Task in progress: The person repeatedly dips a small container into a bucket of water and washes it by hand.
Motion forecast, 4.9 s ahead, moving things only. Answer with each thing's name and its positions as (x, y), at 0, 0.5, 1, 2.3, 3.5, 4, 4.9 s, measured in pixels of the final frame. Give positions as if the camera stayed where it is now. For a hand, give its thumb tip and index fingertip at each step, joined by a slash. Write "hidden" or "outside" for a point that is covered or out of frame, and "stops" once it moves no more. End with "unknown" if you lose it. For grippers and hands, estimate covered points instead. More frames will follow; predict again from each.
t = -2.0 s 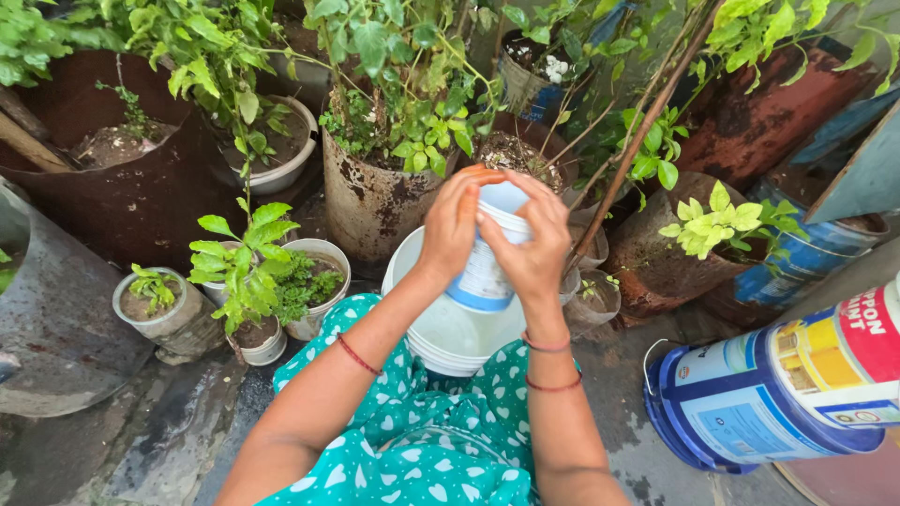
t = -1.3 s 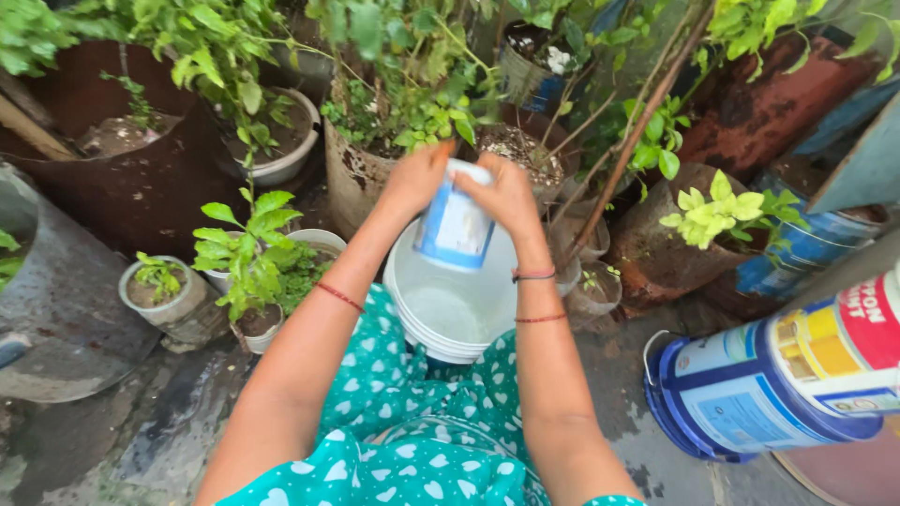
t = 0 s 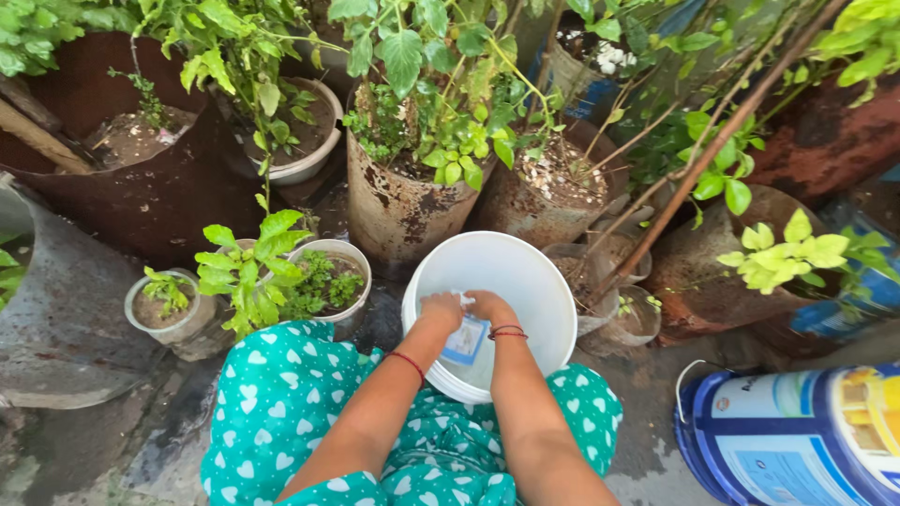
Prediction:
small white and blue plastic container: (463, 333) (487, 315) (623, 280) (502, 280) (462, 333) (465, 325) (347, 225)
left hand: (462, 308)/(455, 301) (475, 269)/(473, 251) (592, 245)/(629, 187) (460, 213)/(466, 222) (464, 301)/(464, 289) (454, 285)/(450, 261) (265, 85)/(293, 50)
right hand: (455, 310)/(456, 291) (487, 295)/(501, 282) (583, 301)/(640, 305) (484, 246)/(500, 223) (456, 307)/(456, 306) (472, 308)/(479, 291) (295, 190)/(339, 159)

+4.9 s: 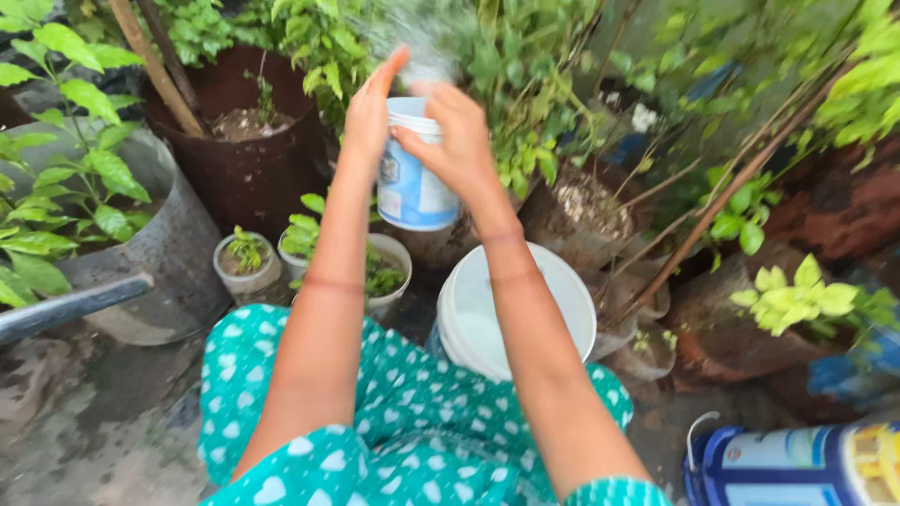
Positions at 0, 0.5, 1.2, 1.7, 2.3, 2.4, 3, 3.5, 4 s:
small white and blue plastic container: (416, 171) (502, 281) (486, 347) (486, 325) (505, 295) (510, 304) (689, 363) (510, 250) (590, 295)
left hand: (380, 66)/(400, 49) (485, 237)/(490, 236) (489, 312)/(489, 307) (493, 290)/(493, 281) (489, 264)/(489, 251) (493, 256)/(497, 241) (653, 378)/(691, 322) (497, 188)/(512, 180) (579, 256)/(596, 226)
right hand: (392, 129)/(423, 115) (496, 253)/(513, 248) (481, 323)/(484, 324) (484, 301)/(484, 297) (519, 277)/(532, 269) (523, 279)/(543, 281) (642, 406)/(691, 416) (510, 215)/(529, 193) (577, 287)/(599, 296)

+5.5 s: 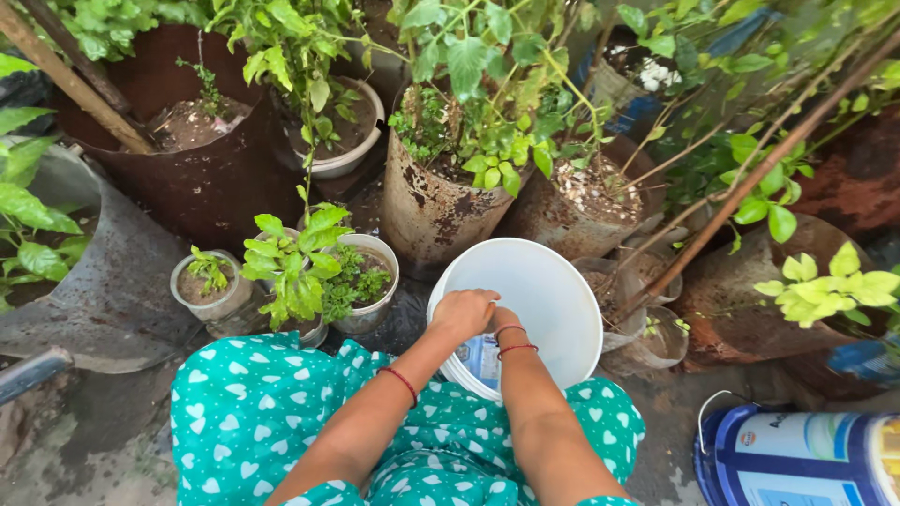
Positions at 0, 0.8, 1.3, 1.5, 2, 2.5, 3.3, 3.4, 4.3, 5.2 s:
small white and blue plastic container: (480, 354) (490, 341) (531, 363) (594, 392) (543, 249) (479, 326) (479, 342) (480, 341) (654, 443) (527, 304)
left hand: (491, 306)/(496, 299) (495, 308)/(492, 290) (524, 315)/(538, 292) (585, 367)/(614, 325) (537, 140)/(550, 121) (487, 303)/(479, 294) (492, 292)/(490, 290) (491, 292)/(488, 291) (638, 418)/(662, 369) (507, 214)/(528, 202)
right hand: (468, 332)/(470, 321) (488, 321)/(489, 308) (529, 335)/(555, 336) (577, 387)/(618, 404) (527, 230)/(557, 174) (476, 308)/(481, 297) (469, 311)/(472, 310) (474, 309)/(477, 308) (620, 434)/(674, 460) (526, 260)/(543, 232)

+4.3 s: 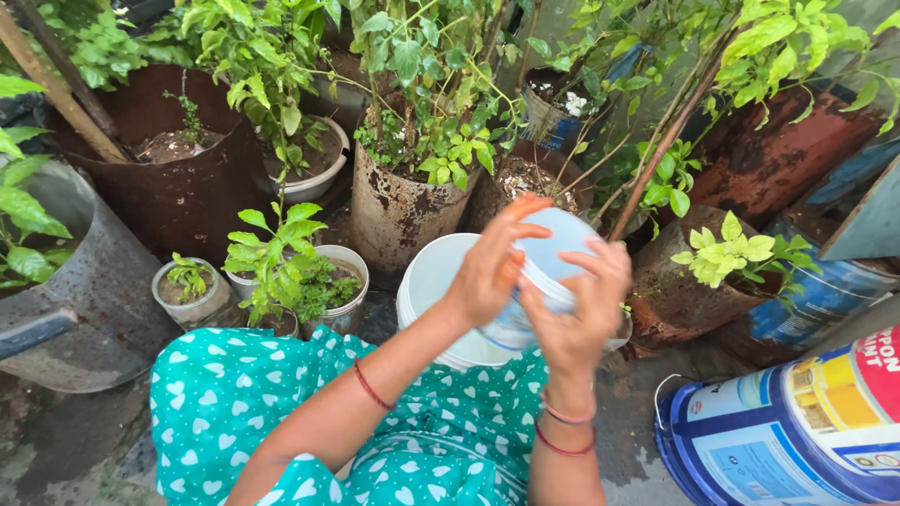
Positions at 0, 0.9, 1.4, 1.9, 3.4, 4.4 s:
small white and blue plastic container: (541, 277) (464, 237) (588, 243) (470, 239) (442, 301) (628, 234)
left hand: (524, 249)/(543, 229) (443, 167)/(460, 161) (579, 238)/(605, 208) (440, 182)/(448, 177) (444, 273)/(439, 269) (581, 207)/(605, 160)
right hand: (521, 280)/(556, 288) (459, 197)/(470, 176) (560, 262)/(602, 279) (462, 205)/(473, 198) (443, 295)/(442, 286) (570, 212)/(623, 211)

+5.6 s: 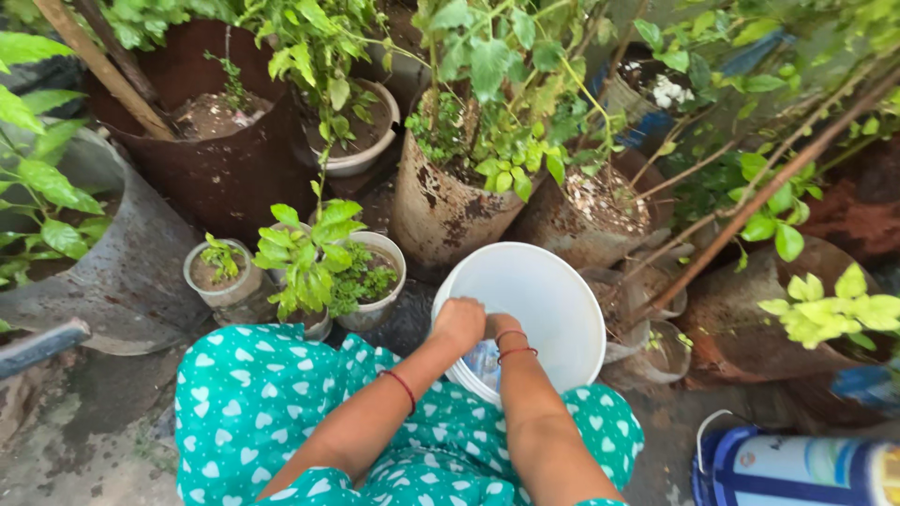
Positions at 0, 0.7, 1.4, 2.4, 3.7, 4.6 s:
small white and blue plastic container: (482, 358) (482, 325) (503, 372) (364, 194) (489, 350) (488, 346)
left hand: (477, 318)/(474, 318) (478, 308)/(474, 302) (507, 309)/(510, 286) (332, 112)/(361, 104) (476, 331)/(473, 323) (497, 318)/(491, 311)
right hand: (469, 333)/(477, 327) (479, 310)/(477, 298) (516, 362)/(540, 364) (343, 162)/(356, 127) (483, 339)/(479, 318) (483, 315)/(488, 311)

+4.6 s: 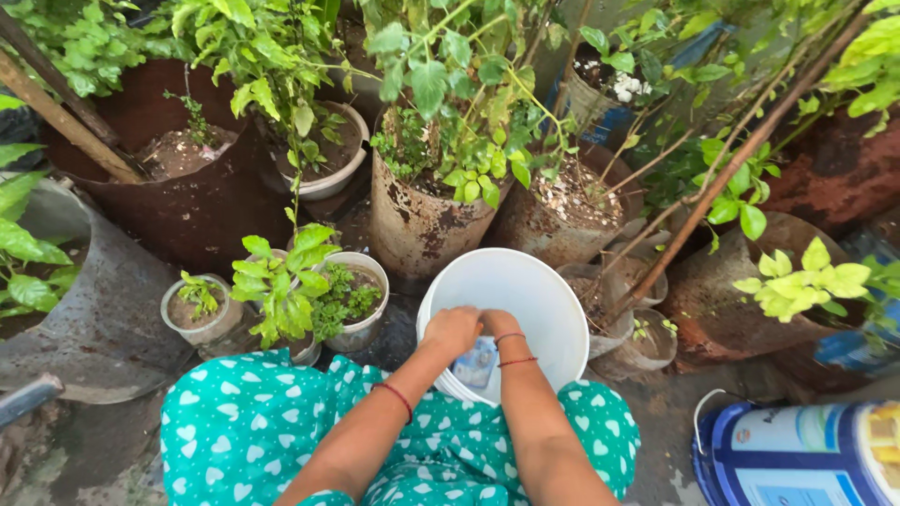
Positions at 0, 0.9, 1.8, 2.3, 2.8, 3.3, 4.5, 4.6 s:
small white and blue plastic container: (475, 357) (559, 412) (522, 356) (535, 225) (494, 350) (488, 360) (480, 340) (487, 340)
left hand: (480, 329)/(474, 322) (552, 382)/(587, 343) (493, 285)/(525, 269) (507, 142)/(524, 111) (487, 317)/(483, 304) (474, 350)/(466, 345) (475, 320)/(473, 297) (478, 319)/(473, 293)
right hand: (468, 327)/(474, 323) (544, 403)/(597, 419) (506, 314)/(534, 318) (507, 189)/(549, 167) (494, 341)/(492, 320) (478, 346)/(471, 333) (474, 315)/(474, 301) (480, 319)/(484, 310)

